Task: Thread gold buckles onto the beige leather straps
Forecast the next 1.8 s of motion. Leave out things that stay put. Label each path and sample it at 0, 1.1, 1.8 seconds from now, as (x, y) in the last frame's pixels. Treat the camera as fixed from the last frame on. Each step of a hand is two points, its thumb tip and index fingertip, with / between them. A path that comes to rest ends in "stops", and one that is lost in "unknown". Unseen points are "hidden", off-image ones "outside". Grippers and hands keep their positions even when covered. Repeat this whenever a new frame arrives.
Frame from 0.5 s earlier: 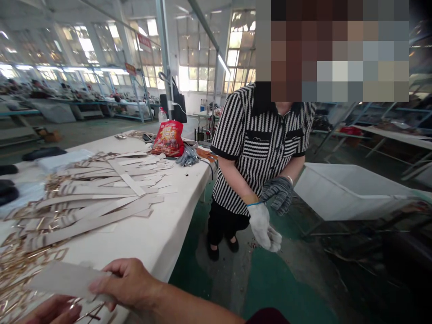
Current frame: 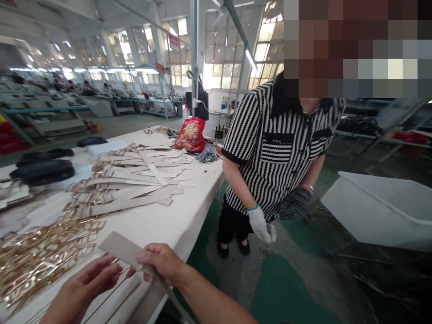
beige leather strap: (147, 264) (123, 301) outside
gold buckle: (121, 267) (72, 301) outside
left hand: (117, 265)/(118, 260) (63, 317)/(64, 317) outside/(70, 317)
right hand: (138, 259)/(138, 264) (119, 300)/(124, 305) (80, 318)/outside

